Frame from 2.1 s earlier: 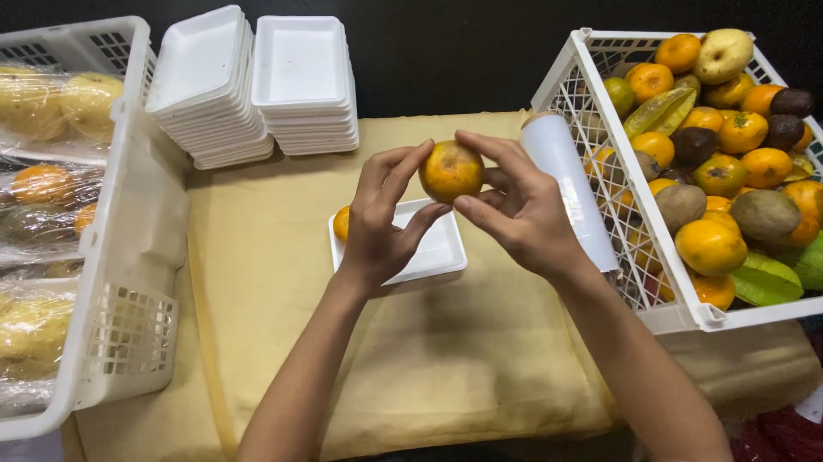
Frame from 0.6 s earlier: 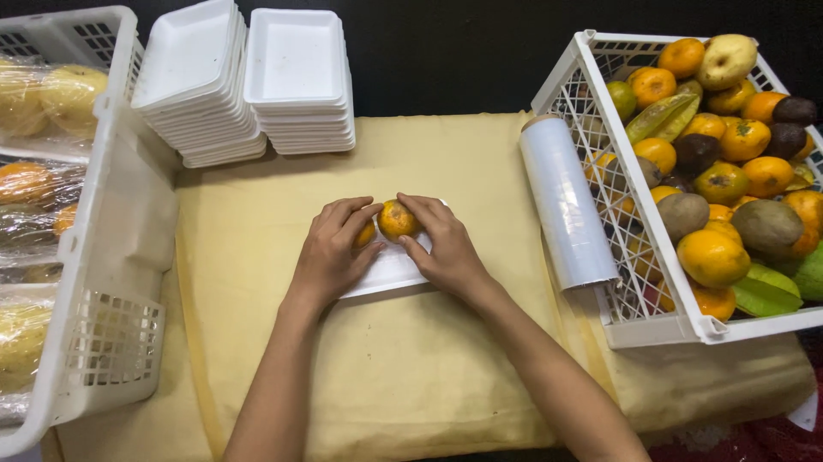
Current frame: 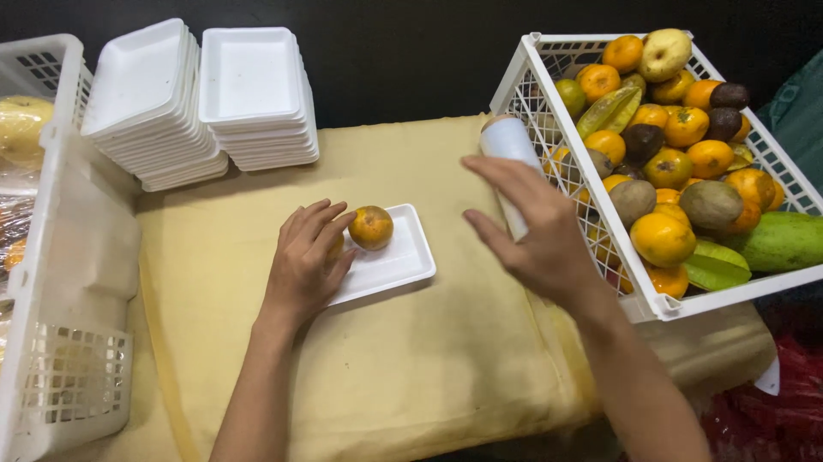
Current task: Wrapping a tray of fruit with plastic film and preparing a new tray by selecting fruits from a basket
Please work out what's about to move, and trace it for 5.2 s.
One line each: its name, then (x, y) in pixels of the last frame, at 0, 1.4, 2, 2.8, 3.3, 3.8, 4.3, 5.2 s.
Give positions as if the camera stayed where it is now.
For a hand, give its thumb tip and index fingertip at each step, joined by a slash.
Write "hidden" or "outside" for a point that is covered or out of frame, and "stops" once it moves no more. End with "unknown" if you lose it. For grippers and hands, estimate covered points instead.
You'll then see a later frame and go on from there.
brown kiwi-like fruit: (631, 200) (591, 176) (416, 235) (353, 273) stops
left hand: (353, 254)/(354, 217) (534, 229)/(530, 172) (407, 251)/(401, 204) (343, 289)/(343, 265) (344, 285)/(343, 265) (347, 288)/(345, 267) (349, 284)/(353, 273) (538, 289)/(548, 258)
right hand: (468, 213)/(462, 163) (593, 194)/(600, 132) (423, 261)/(425, 205) (361, 289)/(356, 254) (363, 285)/(360, 253) (410, 273)/(402, 240) (623, 189)/(628, 158) (662, 249)/(661, 197)

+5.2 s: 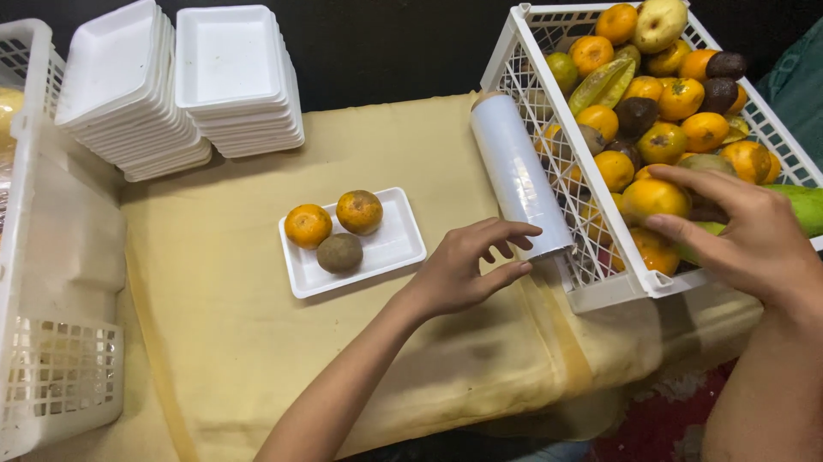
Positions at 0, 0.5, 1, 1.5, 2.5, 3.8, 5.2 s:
yellow-orange citrus with greenish patch: (655, 203) (517, 223) (410, 226) (386, 240) (388, 243) (388, 244) (398, 243)
roll of plastic film: (519, 176) (519, 176) (519, 176) (519, 176) (519, 176) (519, 176) (482, 184)
left hand: (526, 267)/(536, 236) (516, 256)/(512, 199) (411, 253)/(401, 208) (385, 259)/(383, 226) (384, 262)/(380, 229) (379, 265)/(378, 238) (489, 217)/(453, 175)
right hand: (653, 224)/(653, 170) (538, 237)/(535, 184) (422, 245)/(418, 196) (399, 254)/(388, 220) (406, 256)/(392, 227) (401, 263)/(386, 231) (518, 184)/(508, 157)

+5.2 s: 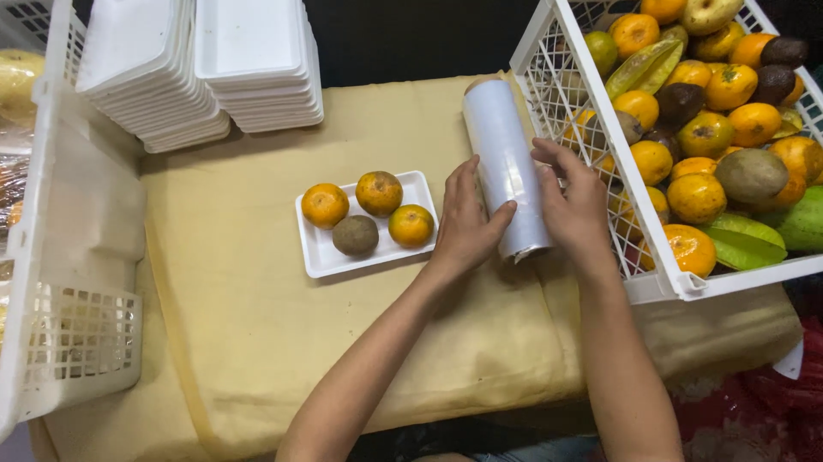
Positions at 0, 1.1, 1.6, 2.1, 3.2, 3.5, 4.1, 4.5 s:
roll of plastic film: (507, 169) (451, 96) (454, 115) (467, 125) (471, 126) (476, 126) (487, 122) (492, 123)
left hand: (512, 205)/(475, 159) (435, 157)/(416, 101) (430, 180)/(420, 174) (427, 184)/(425, 192) (423, 189)/(422, 193) (420, 185)/(420, 187) (471, 237)/(452, 213) (462, 226)/(446, 208)
right hand: (545, 171)/(536, 142) (491, 98)/(444, 114) (495, 131)/(452, 138) (506, 142)/(461, 134) (505, 145)/(471, 144) (508, 143)/(477, 142) (514, 137)/(485, 126) (519, 134)/(489, 127)

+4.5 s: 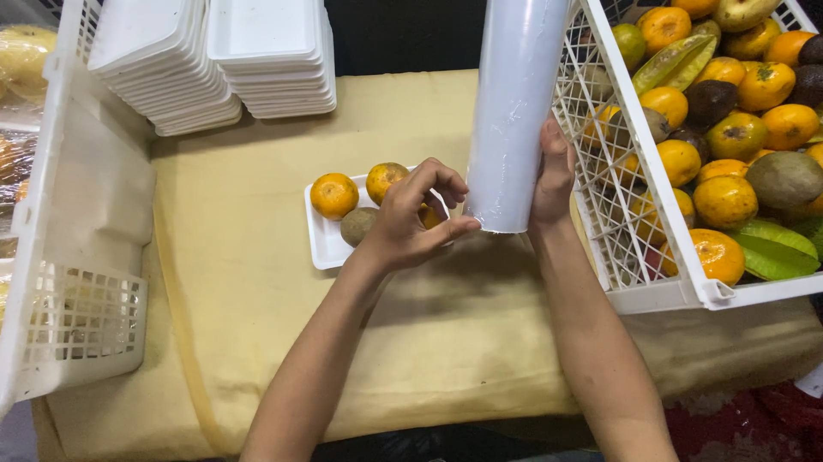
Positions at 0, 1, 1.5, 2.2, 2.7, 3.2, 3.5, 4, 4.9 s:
roll of plastic film: (516, 109) (515, 111) (524, 108) (520, 108) (511, 111) (501, 113) (491, 118) (467, 125) (462, 126)
left hand: (478, 218)/(462, 198) (465, 206)/(464, 210) (459, 203)/(462, 206) (468, 207)/(461, 191) (478, 210)/(466, 196) (479, 221)/(473, 223) (481, 220)/(473, 221) (445, 169)/(432, 167) (434, 165)/(412, 156)
right hand: (545, 121)/(512, 114) (551, 123)/(564, 64) (564, 115)/(577, 61) (554, 117)/(570, 63) (539, 120)/(558, 67) (526, 125)/(546, 71) (519, 134)/(533, 77) (497, 144)/(507, 90) (489, 149)/(500, 94)

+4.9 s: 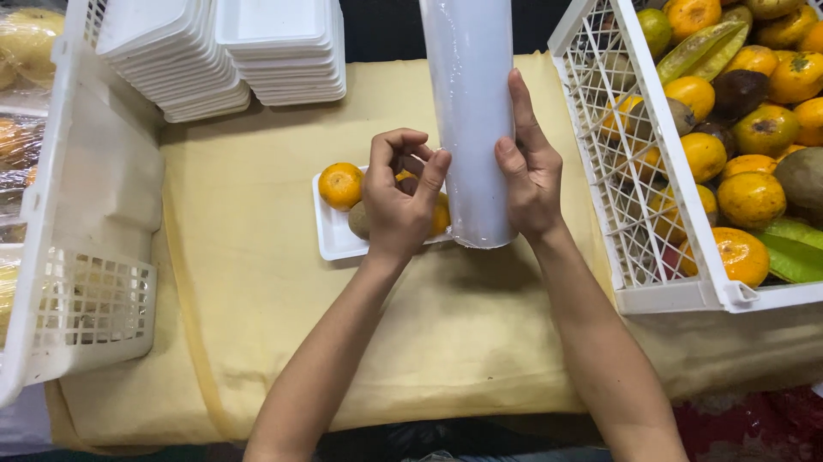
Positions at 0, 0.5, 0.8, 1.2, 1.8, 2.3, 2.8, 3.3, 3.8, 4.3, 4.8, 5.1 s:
roll of plastic film: (475, 115) (475, 118) (489, 117) (471, 122) (492, 129) (513, 133) (521, 129) (510, 132) (520, 129) (510, 134) (507, 154) (506, 168)
left hand: (444, 156)/(421, 146) (453, 173)/(450, 177) (458, 175)/(446, 175) (451, 149)/(442, 153) (448, 133)/(437, 139) (448, 145)/(433, 128) (440, 177)/(457, 174) (428, 182)/(438, 117) (409, 187)/(411, 112) (379, 190)/(378, 122) (364, 194)/(360, 125) (358, 206)/(354, 134)
right hand: (502, 140)/(515, 82) (498, 145)/(531, 69) (494, 156)/(544, 61) (472, 172)/(518, 73) (507, 158)/(550, 59) (516, 144)/(562, 61) (531, 138)/(569, 52) (534, 152)/(558, 48) (527, 140)/(562, 49) (499, 155)/(542, 59) (495, 155)/(513, 86) (497, 153)/(501, 109)

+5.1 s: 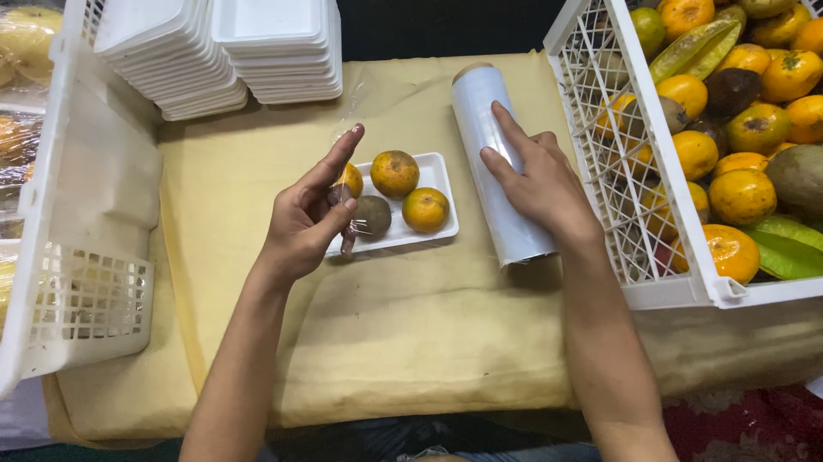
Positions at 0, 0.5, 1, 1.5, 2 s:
left hand: (354, 203)/(349, 132) (322, 213)/(324, 140) (306, 218)/(304, 147) (306, 210)/(302, 143) (316, 213)/(318, 159)
right hand: (492, 150)/(496, 107) (475, 163)/(489, 107) (469, 171)/(487, 116) (479, 161)/(491, 109) (489, 151)/(492, 106)

